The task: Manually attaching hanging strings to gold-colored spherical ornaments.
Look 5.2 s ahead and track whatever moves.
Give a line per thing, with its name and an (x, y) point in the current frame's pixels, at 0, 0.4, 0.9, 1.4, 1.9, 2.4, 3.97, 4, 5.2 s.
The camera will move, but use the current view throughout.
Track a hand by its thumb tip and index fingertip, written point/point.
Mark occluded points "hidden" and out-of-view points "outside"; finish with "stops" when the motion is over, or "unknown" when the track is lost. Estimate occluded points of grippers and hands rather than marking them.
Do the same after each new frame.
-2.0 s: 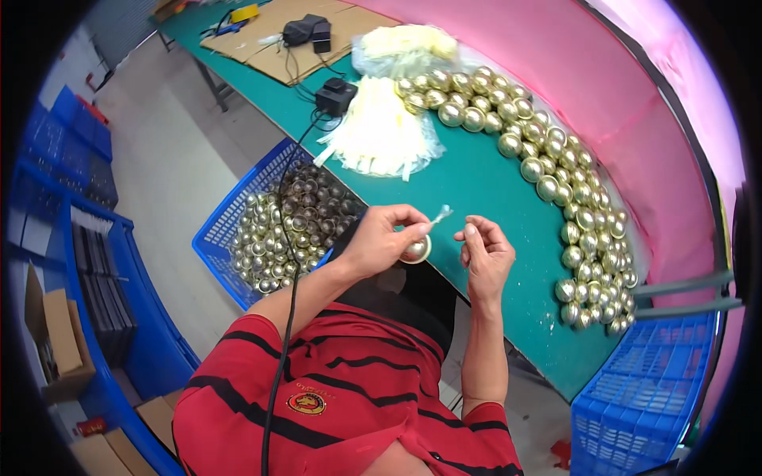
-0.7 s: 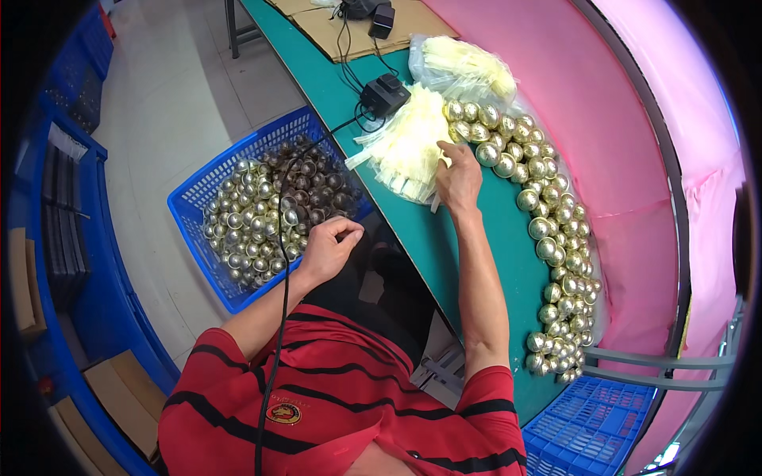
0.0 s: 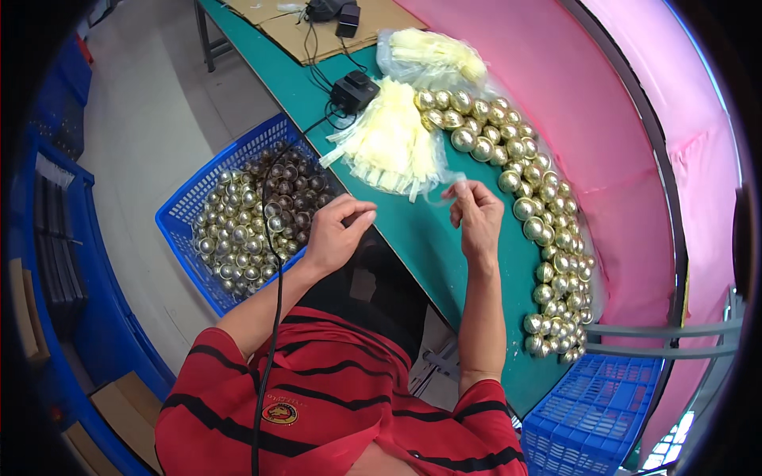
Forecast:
gold ball ornament: (533, 324) (533, 324) (533, 324) (533, 324) (533, 324) (533, 324) (535, 314) (535, 314) (482, 297)
translucent ribbon strip: (445, 187) (435, 238) (445, 231) (470, 242) (451, 241) (450, 263) (512, 343) (512, 343) (490, 301)
translucent ribbon strip: hidden (407, 255) (421, 249) hidden hidden hidden hidden hidden hidden
left hand: (380, 214)/(382, 207) (432, 221)/(442, 196) (445, 230)/(444, 232) (425, 114)/(422, 105) (474, 216)/(471, 213) (477, 232)/(476, 232) (533, 330)/(543, 306) (532, 330)/(542, 306) (483, 308)/(497, 290)
right hand: (468, 181)/(459, 191) (460, 208)/(455, 221) (480, 198)/(473, 209) (491, 224)/(483, 236) (460, 240)/(457, 253) (468, 240)/(473, 222) (519, 346)/(518, 346) (520, 346)/(518, 346) (498, 307)/(499, 304)

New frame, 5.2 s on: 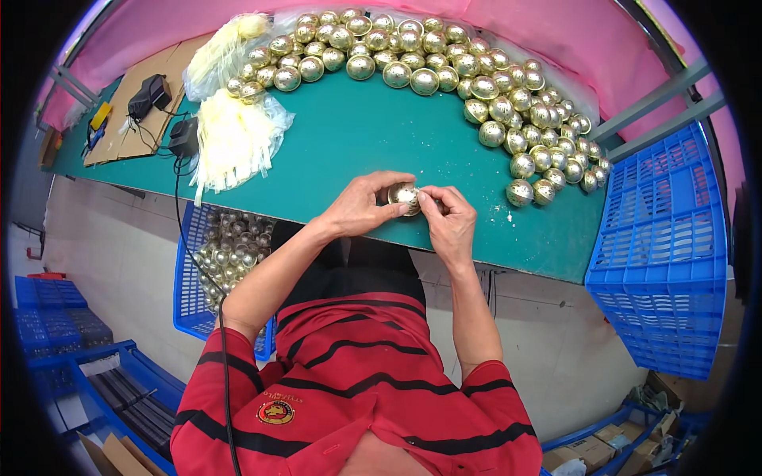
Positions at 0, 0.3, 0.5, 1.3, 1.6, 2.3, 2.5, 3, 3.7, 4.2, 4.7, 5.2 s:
gold ball ornament: (404, 199) (403, 202) (401, 203) (380, 203) (378, 206) (382, 210) (383, 209) (365, 218) (388, 166) (397, 303) (362, 226) (365, 215)
translucent ribbon strip: (419, 195) (411, 193) (407, 193) (402, 203) (392, 187) (387, 176) (385, 173) (389, 172) (420, 192) (404, 233) (389, 190) (383, 187)
left hand: (414, 209)/(421, 179) (417, 198)/(421, 184) (413, 188)/(417, 185) (390, 164)/(395, 164) (394, 174)/(401, 166) (394, 173)/(396, 156) (393, 172)/(395, 152) (399, 176)/(402, 160) (420, 189)/(433, 180) (404, 218)/(410, 212) (394, 193)/(398, 192) (390, 189)/(390, 187)
right hand: (432, 195)/(433, 191) (428, 194)/(429, 188) (424, 193)/(424, 186) (407, 193)/(396, 182) (400, 182)/(392, 190) (402, 185)/(399, 192) (418, 168)/(422, 159) (405, 159)/(407, 160) (424, 194)/(404, 182) (421, 204)/(417, 204) (407, 190)/(409, 182) (399, 187)/(395, 188)

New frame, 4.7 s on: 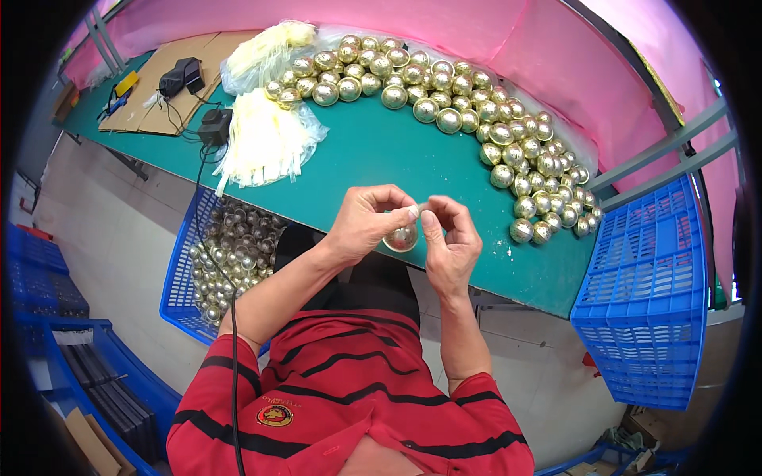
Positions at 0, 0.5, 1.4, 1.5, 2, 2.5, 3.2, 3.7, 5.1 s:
gold ball ornament: (400, 234) (397, 229) (399, 224) (399, 224) (396, 231) (395, 236) (307, 243) hidden hidden
translucent ribbon strip: (419, 209) (410, 207) (413, 201) (414, 203) (412, 203) (414, 209) (311, 210) hidden hidden
translucent ribbon strip: hidden hidden hidden hidden hidden hidden hidden (306, 168) (348, 210)
left hand: (423, 212)/(426, 213) (416, 209)/(416, 207) (417, 200)/(424, 199) (418, 201)/(425, 200) (415, 196)/(418, 201) (417, 210)/(420, 212) (314, 214)/(318, 213) (228, 224)/(228, 220) (362, 222)/(364, 226)
right hand: (435, 211)/(437, 204) (424, 209)/(420, 209) (421, 203)/(419, 198) (422, 203)/(420, 200) (428, 200)/(425, 198) (434, 197)/(431, 196) (375, 183)/(374, 180) (310, 152)/(319, 152) (361, 214)/(360, 208)

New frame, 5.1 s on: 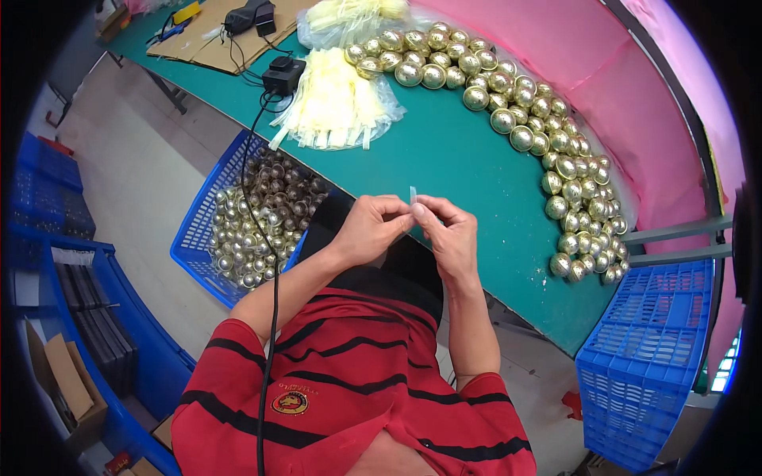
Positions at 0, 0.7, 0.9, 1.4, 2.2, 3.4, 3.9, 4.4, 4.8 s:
gold ball ornament: (561, 264) (561, 264) (561, 264) (561, 264) (555, 259) (469, 230) stops
translucent ribbon strip: (413, 199) (420, 214) (423, 210) (483, 232) (547, 286) (484, 228) (474, 231) (476, 234) (479, 253)
left hand: (425, 216)/(425, 220) (427, 209)/(426, 214) (428, 204)/(421, 213) (469, 209)/(467, 211) (559, 276)/(560, 250) (475, 253)/(488, 222) (479, 235)/(484, 229) (482, 199)/(482, 200) (489, 205)/(489, 207)
right hand: (427, 207)/(425, 200) (435, 219)/(428, 220) (437, 216)/(440, 211) (489, 239)/(491, 236) (553, 294)/(551, 293) (496, 236)/(496, 232) (488, 241)/(489, 232) (495, 256)/(492, 244) (487, 242)/(482, 229)

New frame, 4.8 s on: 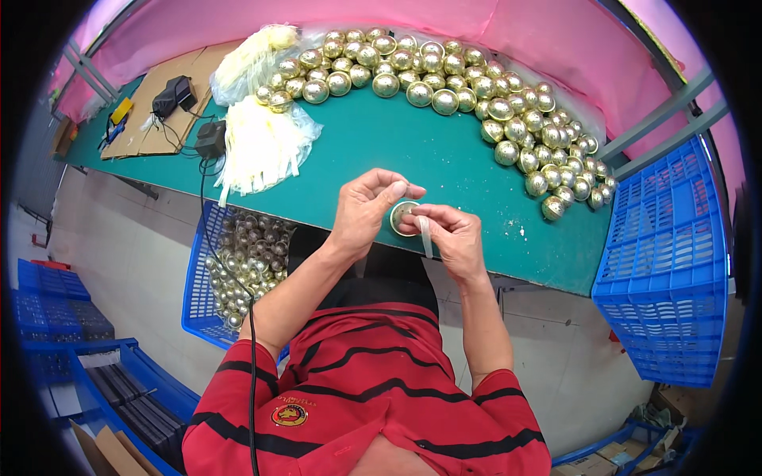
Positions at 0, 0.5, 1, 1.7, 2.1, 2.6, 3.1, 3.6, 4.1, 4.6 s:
gold ball ornament: (406, 218) (402, 222) (402, 221) (405, 222) (392, 237) (433, 194) (456, 260) (392, 234) (386, 223) (385, 221)
translucent ribbon strip: (425, 232) (407, 205) (407, 198) (411, 202) (420, 196) (433, 223) (428, 227) (403, 202) (396, 201) (398, 198)
left hand: (411, 183)/(416, 185) (413, 200)/(418, 187) (412, 200)/(412, 185) (417, 207)/(415, 182) (421, 203)/(423, 199) (432, 216)/(448, 210) (420, 211)/(425, 204) (407, 204)/(409, 202) (402, 203)/(404, 202) (399, 193)/(408, 196)
right hand: (430, 219)/(422, 208) (414, 207)/(408, 214) (413, 214)/(408, 219) (426, 195)/(426, 191) (443, 189)/(444, 192) (429, 221)/(415, 203) (436, 212)/(434, 200) (419, 205)/(420, 198) (411, 202)/(407, 202) (411, 198)/(407, 193)

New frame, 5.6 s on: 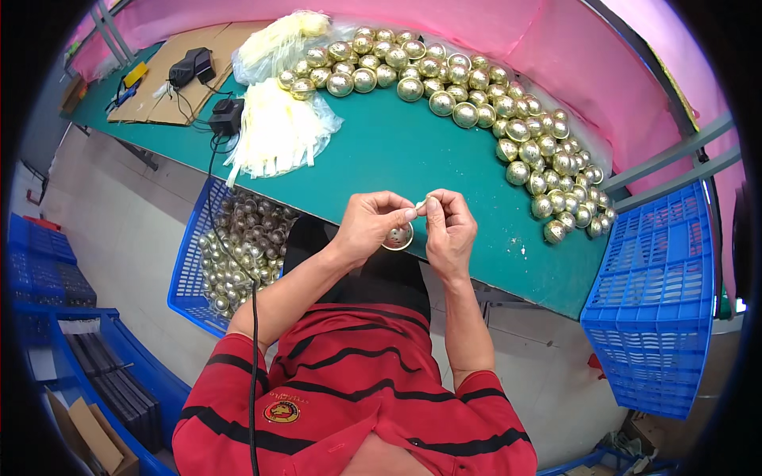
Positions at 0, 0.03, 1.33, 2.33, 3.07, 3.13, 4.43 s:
gold ball ornament: (396, 234) (396, 234) (280, 236) hidden hidden hidden hidden
translucent ribbon strip: (420, 206) (420, 206) (284, 208) hidden hidden hidden hidden
translucent ribbon strip: hidden hidden hidden (323, 149) (350, 180) (355, 183) (372, 231)
left hand: (420, 211)/(422, 208) (420, 211)/(422, 209) (282, 216)/(285, 215) (286, 196)/(294, 194) (335, 169)/(324, 165) (342, 175)/(335, 181) (370, 216)/(370, 213)
right hand: (440, 197)/(438, 197) (441, 197)/(438, 197) (333, 173)/(334, 172) (332, 143)/(337, 145) (385, 168)/(387, 173) (387, 172)/(389, 177) (379, 202)/(377, 201)

